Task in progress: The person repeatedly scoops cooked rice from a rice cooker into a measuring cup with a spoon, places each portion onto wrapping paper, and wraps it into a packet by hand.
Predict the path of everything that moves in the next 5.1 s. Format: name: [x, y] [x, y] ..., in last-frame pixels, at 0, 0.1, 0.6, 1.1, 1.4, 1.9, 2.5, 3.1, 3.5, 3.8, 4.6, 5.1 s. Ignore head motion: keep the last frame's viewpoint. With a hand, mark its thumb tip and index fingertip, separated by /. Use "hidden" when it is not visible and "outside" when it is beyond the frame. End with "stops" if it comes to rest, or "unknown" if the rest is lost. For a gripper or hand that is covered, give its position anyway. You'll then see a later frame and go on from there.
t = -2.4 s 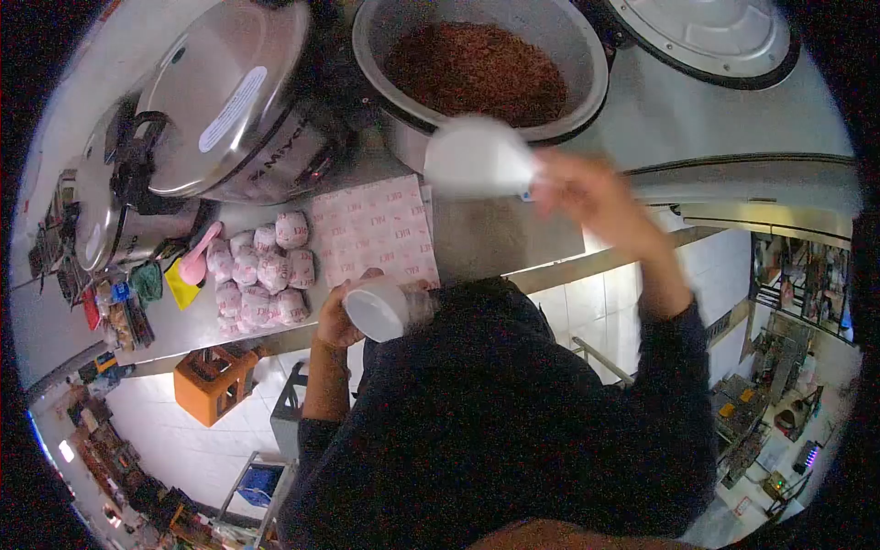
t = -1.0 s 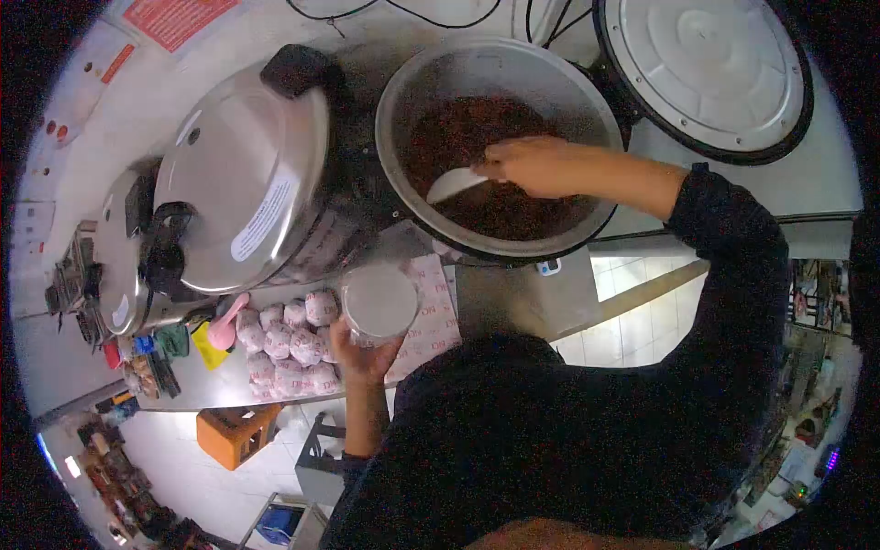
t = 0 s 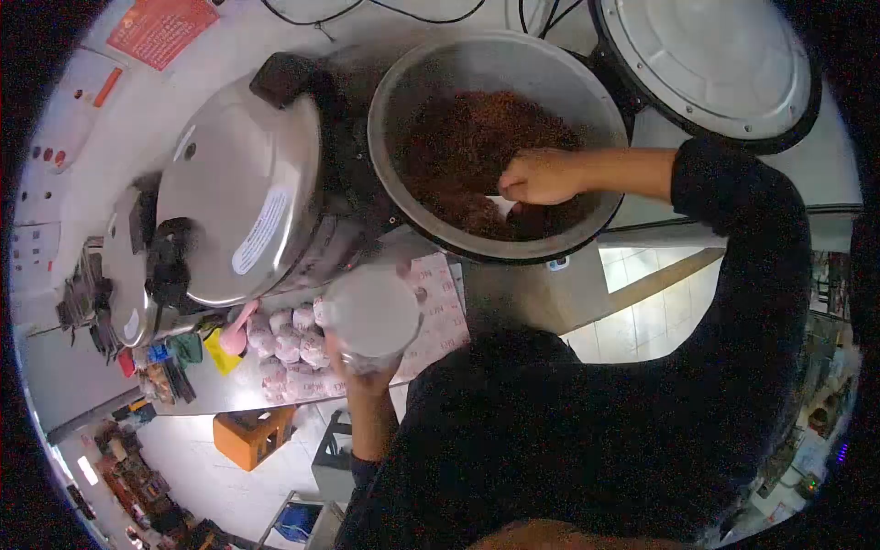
white rice paddle: [500, 205] [501, 205] [580, 97] [617, 138] [609, 145] [542, 142] [447, 186] [557, 77] [595, 144] [619, 62] [577, 117] [516, 312]
translucent plastic measuring cup: [371, 315] [366, 312] [442, 162] [506, 121] [498, 116] [449, 120] [306, 245] [425, 153] [470, 112] [459, 106] [441, 147] [361, 360]
left hand: [325, 330]/[364, 286] [299, 319]/[353, 265] [384, 149]/[418, 123] [458, 90]/[506, 67] [430, 87]/[484, 71] [372, 86]/[442, 69] [252, 253]/[287, 207] [341, 128]/[407, 106] [417, 81]/[464, 79] [376, 74]/[436, 62] [350, 112]/[414, 96] [337, 357]/[352, 336]
right hand: [509, 196]/[515, 199] [509, 196]/[514, 201] [581, 84]/[580, 92] [614, 193]/[582, 135] [602, 197]/[563, 138] [554, 116]/[555, 146] [466, 187]/[470, 180] [575, 88]/[571, 81] [551, 192]/[550, 178] [625, 102]/[619, 90] [589, 118]/[594, 116] [538, 316]/[534, 304]

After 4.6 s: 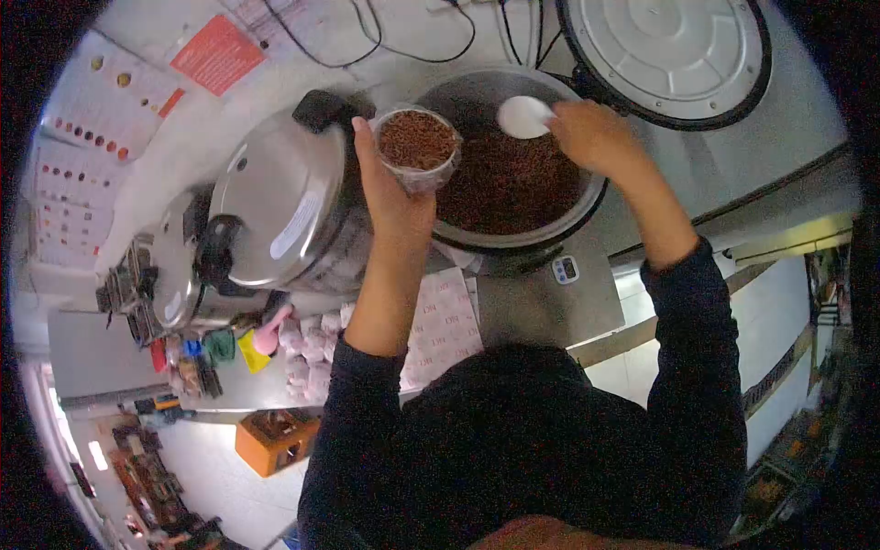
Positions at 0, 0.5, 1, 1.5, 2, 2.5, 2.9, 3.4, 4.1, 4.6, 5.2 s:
white rice paddle: [528, 117] [524, 315] [499, 326] stops
translucent plastic measuring cup: [417, 147] [374, 351] [437, 335] [423, 336] [478, 309] [513, 300] stops
pink printed wrapping paper: [440, 324] [440, 324] [440, 324] [440, 324] [440, 324] [434, 327] [435, 319] [435, 313] [431, 309] [439, 328] [441, 318]
left hand: [354, 125]/[400, 115] [352, 345]/[367, 329] [401, 359]/[393, 347] [413, 387]/[415, 375] [406, 376]/[407, 373] [409, 368]/[400, 362] [398, 340]/[398, 336] [408, 320]/[398, 293] [396, 327]/[398, 311] [405, 356]/[407, 347] [408, 325]/[403, 323]
right hand: [554, 122]/[563, 122] [547, 326]/[544, 315] [443, 322]/[441, 314] [416, 338]/[420, 325] [476, 300]/[484, 291] [454, 366]/[452, 353] [453, 321]/[454, 316] [446, 320]/[434, 287] [438, 310]/[418, 294] [456, 343]/[445, 336] [445, 322]/[442, 309]

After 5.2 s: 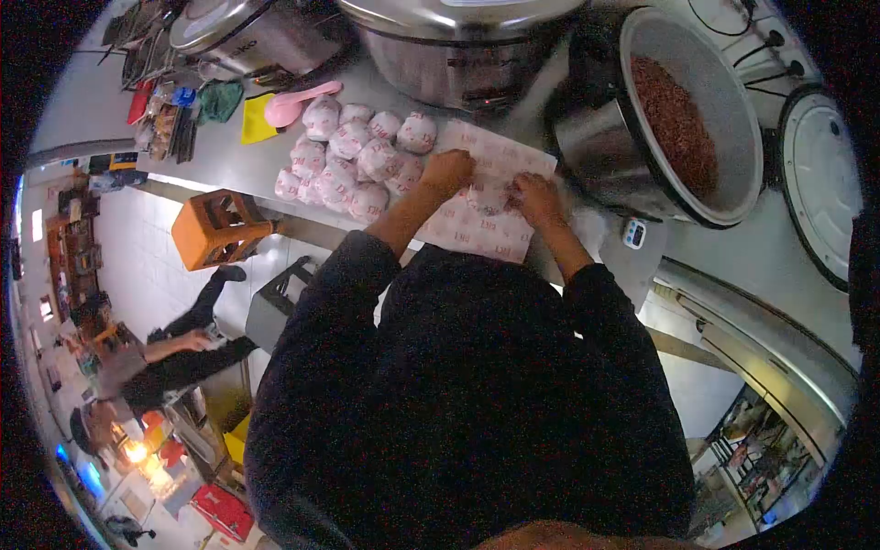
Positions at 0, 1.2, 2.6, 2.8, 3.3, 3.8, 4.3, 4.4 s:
white rice paddle: [592, 246] [592, 246] [743, 131] [716, 123] [715, 164] [686, 175] [703, 130] [696, 139]
translucent plastic measuring cup: [588, 227] [588, 227] [418, 159] [423, 174] [477, 214] [546, 209] [529, 206] [520, 209]
pink printed wrapping paper: [490, 190] [389, 182] hidden hidden hidden hidden hidden hidden
left hand: [468, 177]/[463, 172] [352, 159]/[393, 162] [400, 123]/[443, 131] [405, 138]/[444, 143] [467, 174]/[506, 176] [565, 162]/[586, 165] [557, 147]/[563, 141] [517, 145]/[531, 159]
right hand: [511, 199]/[516, 185] [428, 231]/[411, 220] [755, 171]/[756, 153] [729, 134]/[734, 134] [727, 177]/[732, 169] [694, 170]/[696, 171] [719, 156]/[722, 157] [710, 160]/[714, 159]

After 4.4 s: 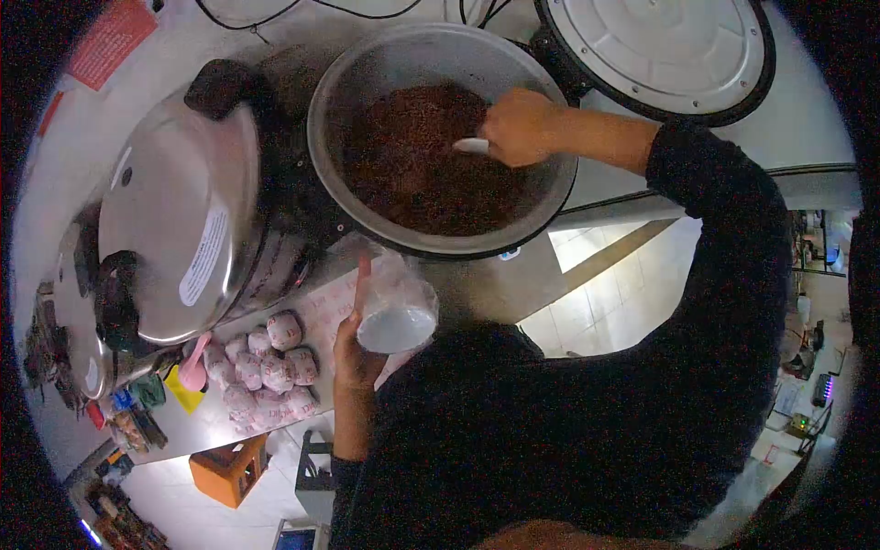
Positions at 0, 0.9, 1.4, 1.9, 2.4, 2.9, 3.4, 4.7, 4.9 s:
white rice paddle: [470, 146] [458, 198] [529, 69] [527, 76] [493, 98] [438, 110] [381, 132] [553, 81] [471, 143]
translucent plastic measuring cup: [396, 324] [364, 343] [375, 138] [457, 81] [429, 91] [373, 106] [252, 317] [429, 126] [463, 148]
left hand: [337, 315]/[360, 304] [300, 326]/[340, 300] [300, 120]/[355, 94] [415, 57]/[451, 35] [375, 53]/[418, 39] [296, 79]/[372, 47] [226, 314]/[231, 266] [349, 93]/[408, 79] [370, 104]/[452, 88]
right hand: [500, 149]/[505, 139] [459, 194]/[458, 186] [530, 65]/[537, 82] [571, 162]/[539, 100] [527, 188]/[501, 133] [502, 88]/[491, 96] [401, 142]/[403, 138] [577, 101]/[553, 111] [496, 133]/[495, 159]

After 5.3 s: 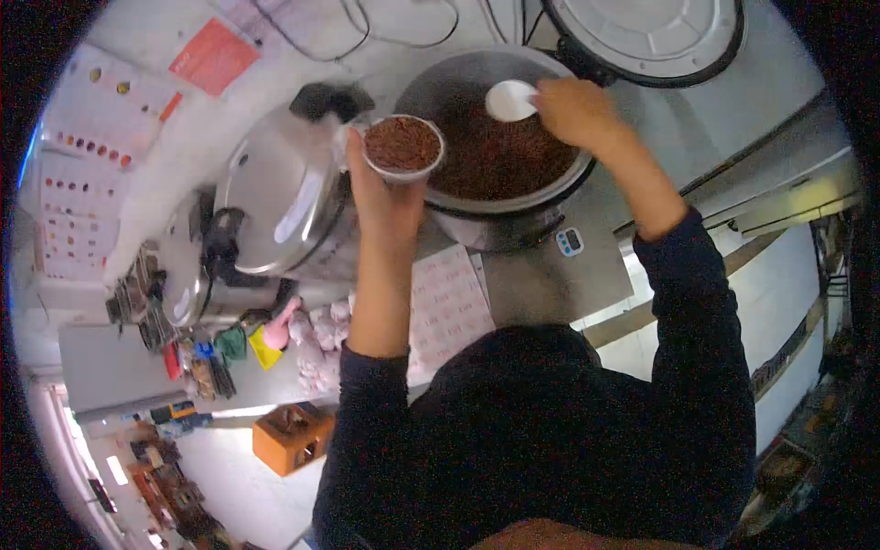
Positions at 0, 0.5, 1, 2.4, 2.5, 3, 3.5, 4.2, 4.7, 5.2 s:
white rice paddle: [513, 100] [537, 288] [530, 294] stops
translucent plastic measuring cup: [403, 148] [379, 346] [455, 307] [522, 276] stops
left hand: [348, 135]/[389, 122] [343, 335]/[370, 323] [404, 330]/[397, 320] [414, 355]/[413, 348] [416, 355]/[415, 348] [411, 339]/[408, 337] [411, 315]/[407, 306] [412, 307]/[407, 279] [413, 304]/[417, 281] [409, 338]/[414, 329]
right hand: [537, 99]/[549, 99] [549, 305]/[546, 288] [437, 307]/[442, 289] [465, 343]/[466, 337] [463, 341]/[466, 335] [463, 319]/[466, 318] [458, 305]/[466, 296] [455, 296]/[435, 269] [457, 297]/[431, 275] [472, 320]/[452, 313]

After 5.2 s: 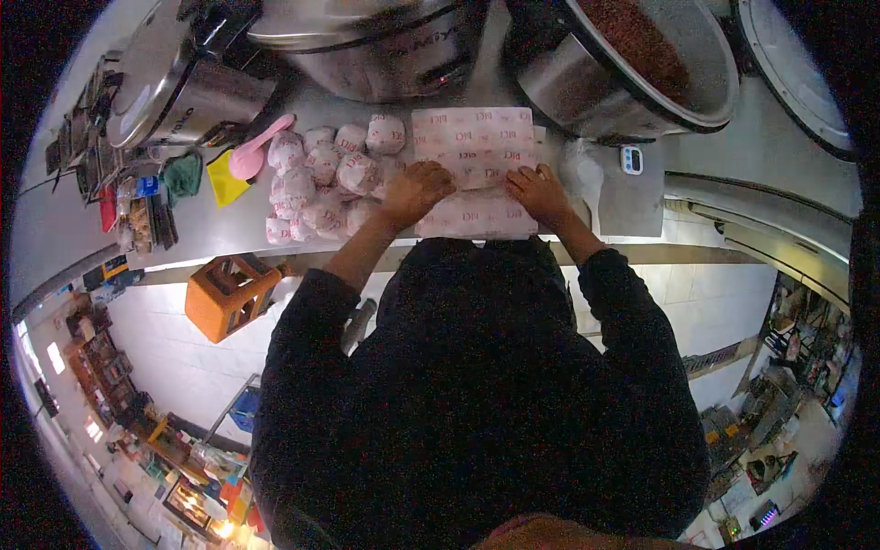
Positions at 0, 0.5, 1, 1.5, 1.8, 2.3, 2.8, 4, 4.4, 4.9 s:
white rice paddle: [591, 190] [591, 190] [591, 190] [591, 190] [591, 190] [591, 190] [591, 190] [625, 15] [616, 45] [657, 32]
translucent plastic measuring cup: [583, 170] [583, 170] [583, 170] [583, 170] [583, 170] [583, 170] [552, 160] [475, 126] [481, 108] outside
pink printed wrapping paper: [476, 168] [471, 171] [473, 160] [469, 167] [438, 198] [319, 170] hidden hidden hidden hidden
left hand: [442, 191]/[451, 182] [445, 194]/[451, 179] [448, 151]/[449, 143] [475, 195]/[451, 165] [419, 168]/[446, 181] [346, 158]/[318, 156] [463, 173]/[463, 149] [449, 105]/[490, 81] [446, 80]/[493, 71] outside
right hand: [518, 193]/[499, 178] [496, 196]/[489, 173] [498, 151]/[498, 138] [489, 183]/[487, 163] [461, 202]/[449, 187] [407, 232]/[379, 216] [565, 169]/[574, 154] [650, 34]/[648, 28] [629, 60]/[631, 60] [667, 31]/[666, 42]

